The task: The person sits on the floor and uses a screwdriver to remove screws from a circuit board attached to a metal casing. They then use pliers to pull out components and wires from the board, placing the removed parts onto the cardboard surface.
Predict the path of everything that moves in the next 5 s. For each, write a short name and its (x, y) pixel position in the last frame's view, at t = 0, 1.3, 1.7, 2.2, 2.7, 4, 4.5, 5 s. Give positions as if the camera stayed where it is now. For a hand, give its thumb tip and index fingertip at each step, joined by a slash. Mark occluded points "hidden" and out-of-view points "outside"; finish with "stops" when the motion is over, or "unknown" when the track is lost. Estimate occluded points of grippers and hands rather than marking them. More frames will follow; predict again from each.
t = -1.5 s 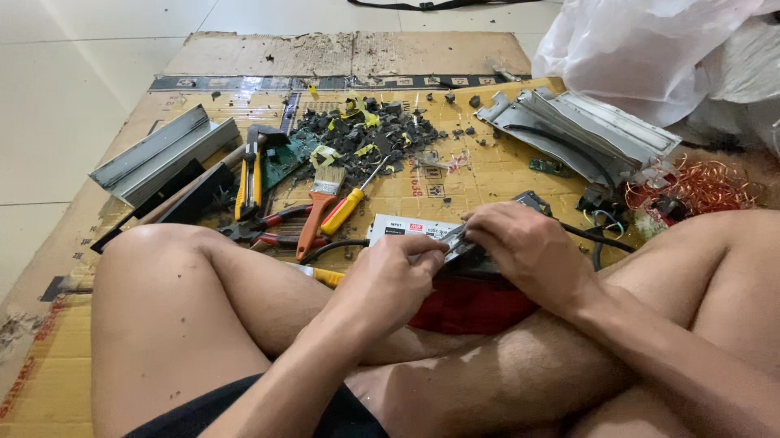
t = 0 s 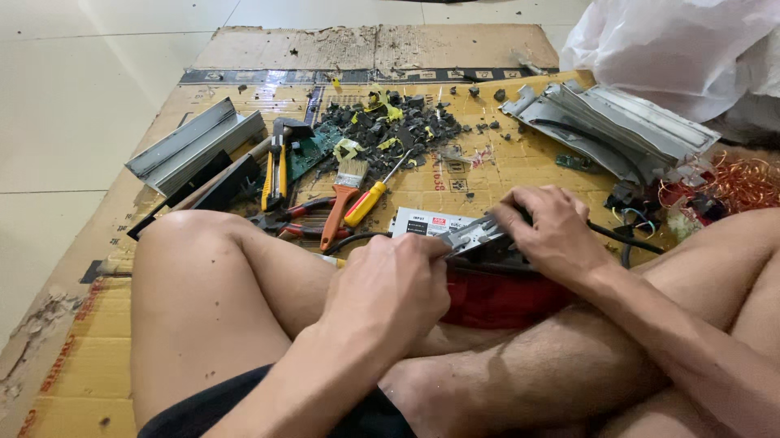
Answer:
metal-cased electronic unit with black cable: (478, 237) (503, 236) stops
left hand: (434, 268)/(449, 271) (409, 227)/(415, 227) (420, 229)/(402, 220) (418, 224)/(404, 222) (410, 232)/(415, 231) (426, 213)/(431, 224) (411, 204)/(418, 207) (406, 208)/(395, 201)
right hand: (491, 210)/(504, 224) (431, 206)/(455, 208) (432, 207)/(454, 209) (434, 207)/(456, 211) (431, 202)/(454, 209) (434, 204)/(460, 211) (434, 212)/(431, 186) (428, 215)/(426, 207)

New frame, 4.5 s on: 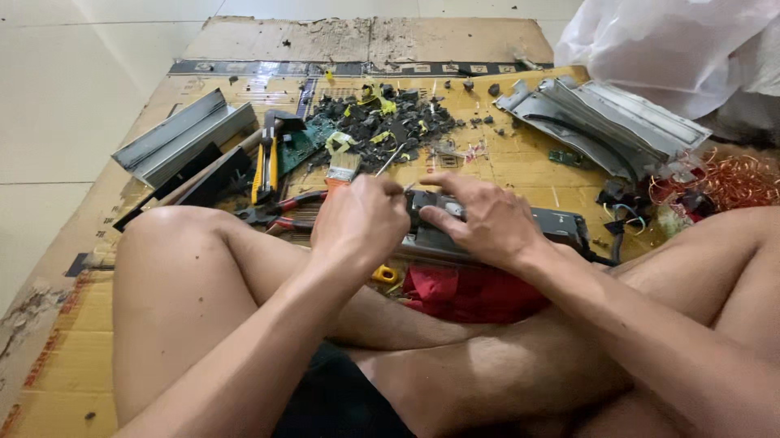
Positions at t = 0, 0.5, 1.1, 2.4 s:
left hand: (400, 201)/(408, 203) (395, 204)/(385, 197) (408, 220)/(396, 210) (418, 227)/(419, 235)
right hand: (423, 209)/(420, 182) (417, 211)/(415, 203) (421, 191)/(431, 199) (445, 215)/(463, 210)

